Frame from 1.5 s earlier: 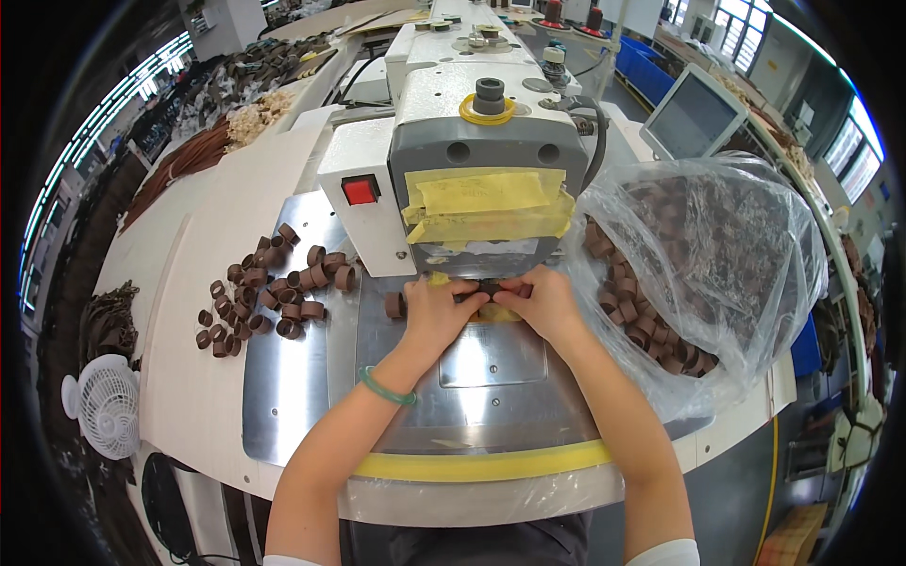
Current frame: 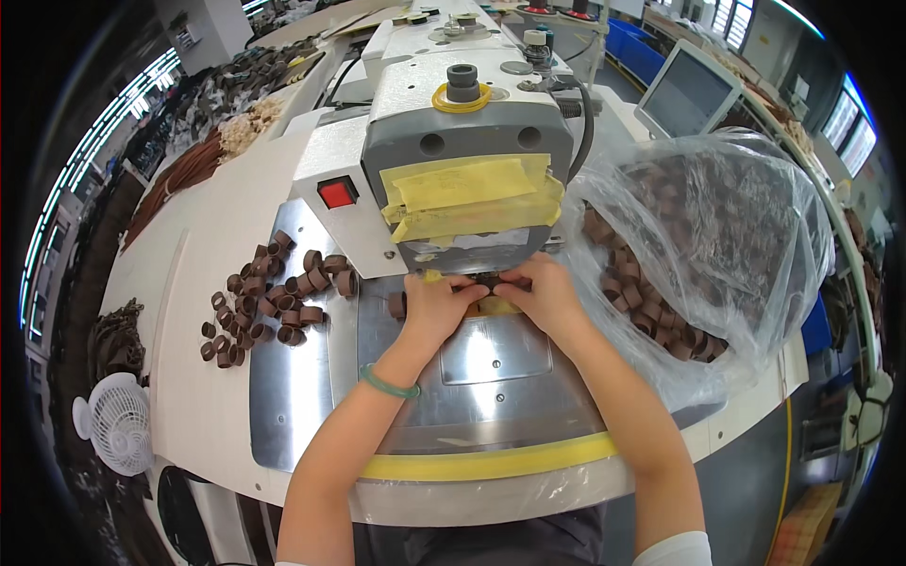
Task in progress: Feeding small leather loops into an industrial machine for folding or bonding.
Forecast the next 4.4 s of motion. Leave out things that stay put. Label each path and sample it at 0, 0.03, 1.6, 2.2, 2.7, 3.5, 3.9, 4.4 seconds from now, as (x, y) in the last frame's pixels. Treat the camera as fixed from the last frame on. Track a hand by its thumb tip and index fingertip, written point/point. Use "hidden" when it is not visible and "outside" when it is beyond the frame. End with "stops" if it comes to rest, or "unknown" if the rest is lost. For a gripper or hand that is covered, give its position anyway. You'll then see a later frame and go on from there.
brown leather loop: (487, 283) (487, 282) (462, 286) (488, 286) stops

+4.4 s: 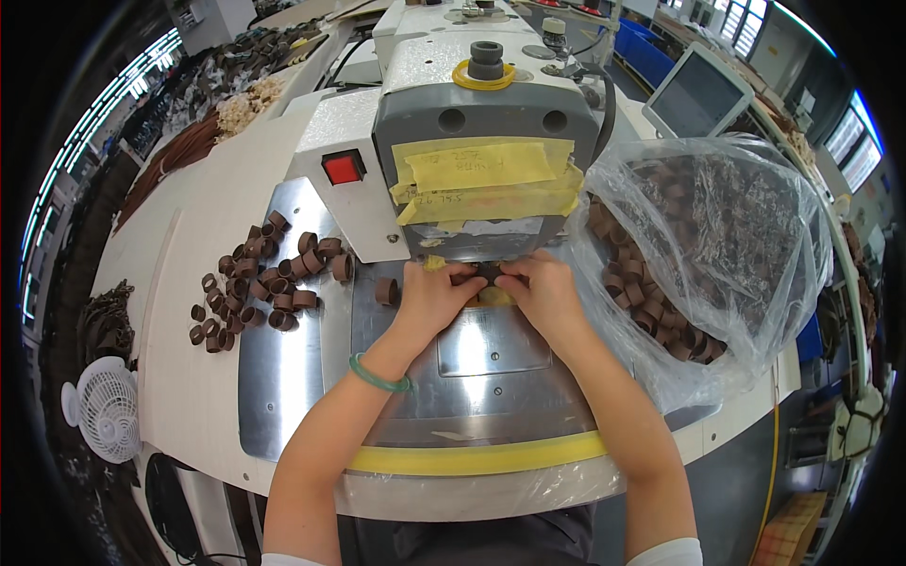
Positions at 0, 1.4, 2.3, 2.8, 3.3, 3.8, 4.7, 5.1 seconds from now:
brown leather loop: (488, 272) (479, 312) (386, 287) stops
brown leather loop: hidden hidden hidden (568, 249) (478, 303) (483, 323) (476, 280) (487, 271)
left hand: (481, 281)/(469, 273) (463, 311)/(471, 294) (386, 288)/(397, 284) (422, 308)/(429, 295) (483, 328)/(481, 289) (473, 328)/(488, 310) (483, 292)/(473, 271) (482, 281)/(468, 267)
right hand: (504, 280)/(507, 270) (491, 328)/(505, 313) (558, 259)/(563, 252) (579, 246)/(574, 238) (491, 302)/(489, 291) (494, 327)/(499, 315) (504, 290)/(489, 279) (502, 285)/(502, 267)

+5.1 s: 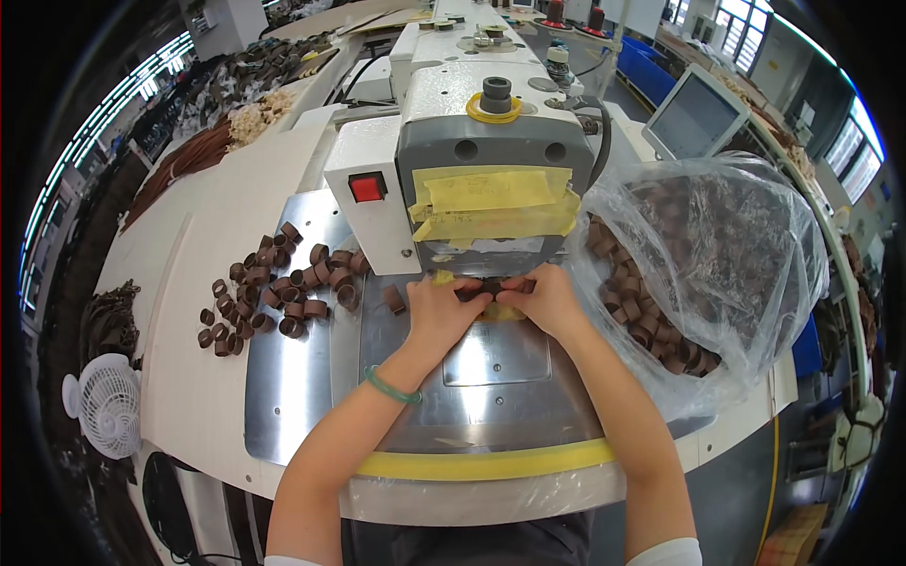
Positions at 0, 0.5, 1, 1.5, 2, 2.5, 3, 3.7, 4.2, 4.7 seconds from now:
brown leather loop: (490, 287) (492, 286) (493, 285) (488, 287) (488, 287) (487, 323) (473, 293) (492, 287) stops
left hand: (485, 296)/(471, 283) (484, 296)/(472, 285) (483, 295)/(471, 287) (478, 295)/(467, 288) (486, 299)/(474, 286) (482, 330)/(487, 324) (479, 303)/(475, 294) stops
right hand: (504, 301)/(505, 284) (504, 301)/(513, 287) (505, 300)/(514, 285) (499, 299)/(509, 287) (501, 304)/(508, 289) (492, 331)/(503, 312) (499, 316)/(500, 305) (508, 299)/(510, 288) stops

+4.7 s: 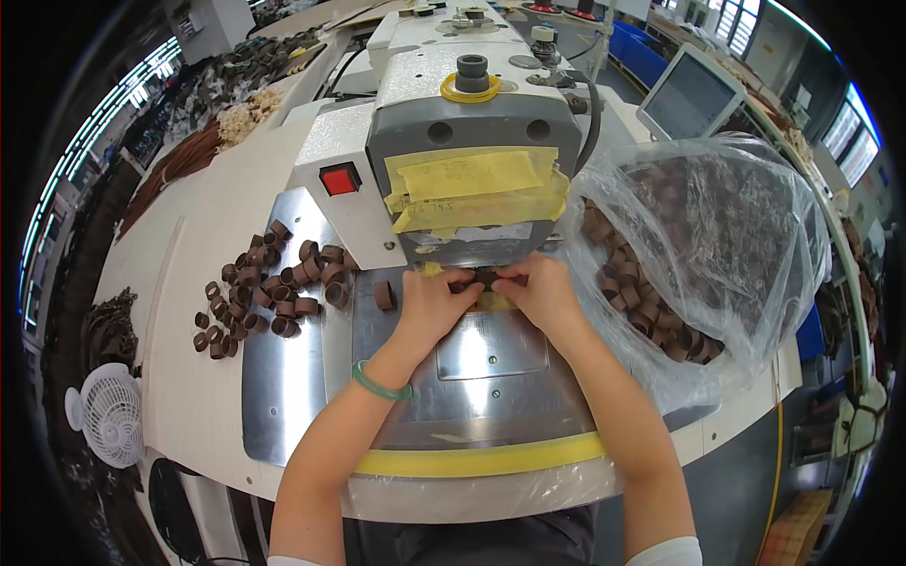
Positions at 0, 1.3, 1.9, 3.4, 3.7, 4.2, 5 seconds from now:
brown leather loop: (486, 277) (485, 278) (470, 322) (421, 275) stops
brown leather loop: hidden hidden hidden (493, 302) (482, 306) (470, 306) (472, 312)
left hand: (477, 287)/(466, 278) (476, 287)/(465, 281) (464, 316)/(469, 297) (484, 322)/(473, 300) (483, 322)/(483, 288) (469, 297)/(481, 286) (469, 312)/(470, 293)
right hand: (500, 285)/(504, 272) (499, 287)/(503, 274) (483, 340)/(494, 325) (523, 291)/(518, 276) (495, 300)/(490, 290) (479, 327)/(477, 290) (475, 329)/(480, 302)

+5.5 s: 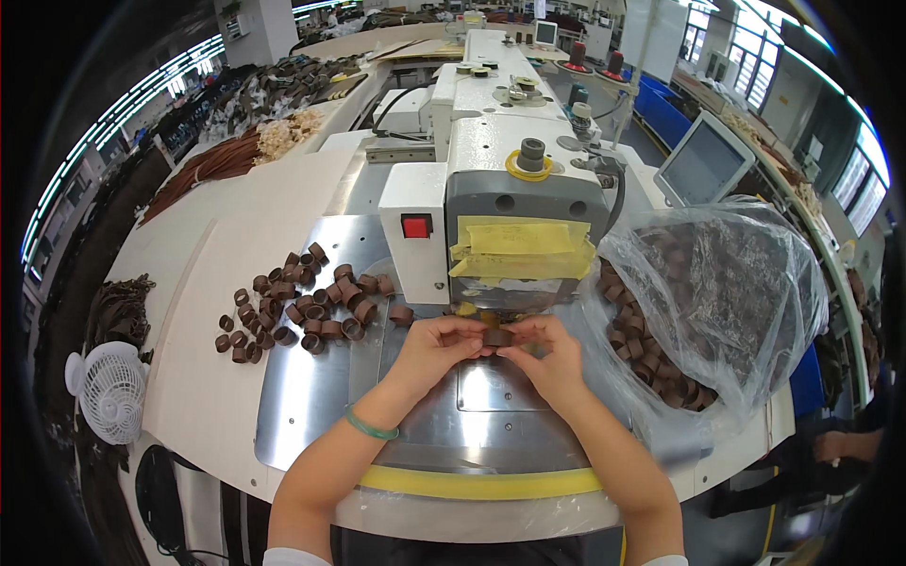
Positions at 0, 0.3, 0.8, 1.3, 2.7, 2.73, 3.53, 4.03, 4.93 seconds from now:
brown leather loop: (495, 337) (499, 336) (489, 347) (492, 356) (501, 325) stops
left hand: (480, 342)/(486, 327) (488, 357)/(490, 333) (494, 371)/(480, 355) (490, 372)/(495, 344) (499, 331)/(487, 317) stops
right hand: (502, 350)/(517, 326) (504, 351)/(515, 332) (500, 353)/(504, 337) (507, 357)/(505, 349) (517, 335)/(517, 323) (517, 334)/(519, 321) (517, 333)/(523, 323) stops

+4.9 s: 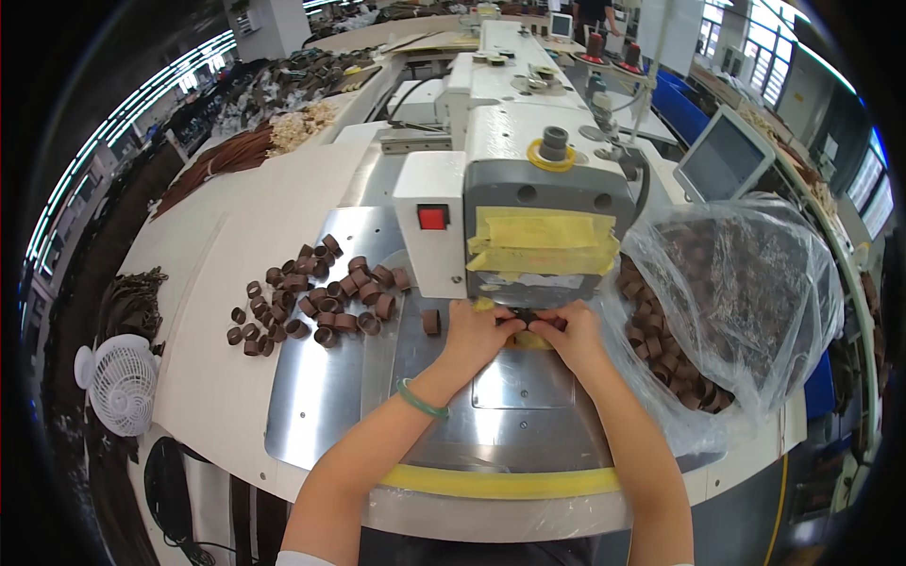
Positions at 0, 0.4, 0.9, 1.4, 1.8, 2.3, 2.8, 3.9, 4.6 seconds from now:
brown leather loop: (522, 317) (526, 344) (522, 371) (524, 321) (524, 317) (524, 316) (522, 318) (524, 316) (508, 358)
left hand: (518, 322)/(508, 314) (522, 346)/(514, 337) (522, 348)/(531, 335) (518, 335)/(509, 318) (517, 327)/(508, 316) (517, 327)/(506, 315) (517, 327)/(505, 317) (517, 328)/(507, 317) (494, 358)/(510, 344)
right hand: (536, 328)/(544, 317) (538, 350)/(540, 337) (522, 374)/(532, 362) (541, 334)/(543, 327) (535, 329)/(542, 323) (535, 327)/(541, 319) (535, 326)/(542, 318) (535, 327)/(543, 318) (512, 380)/(524, 370)

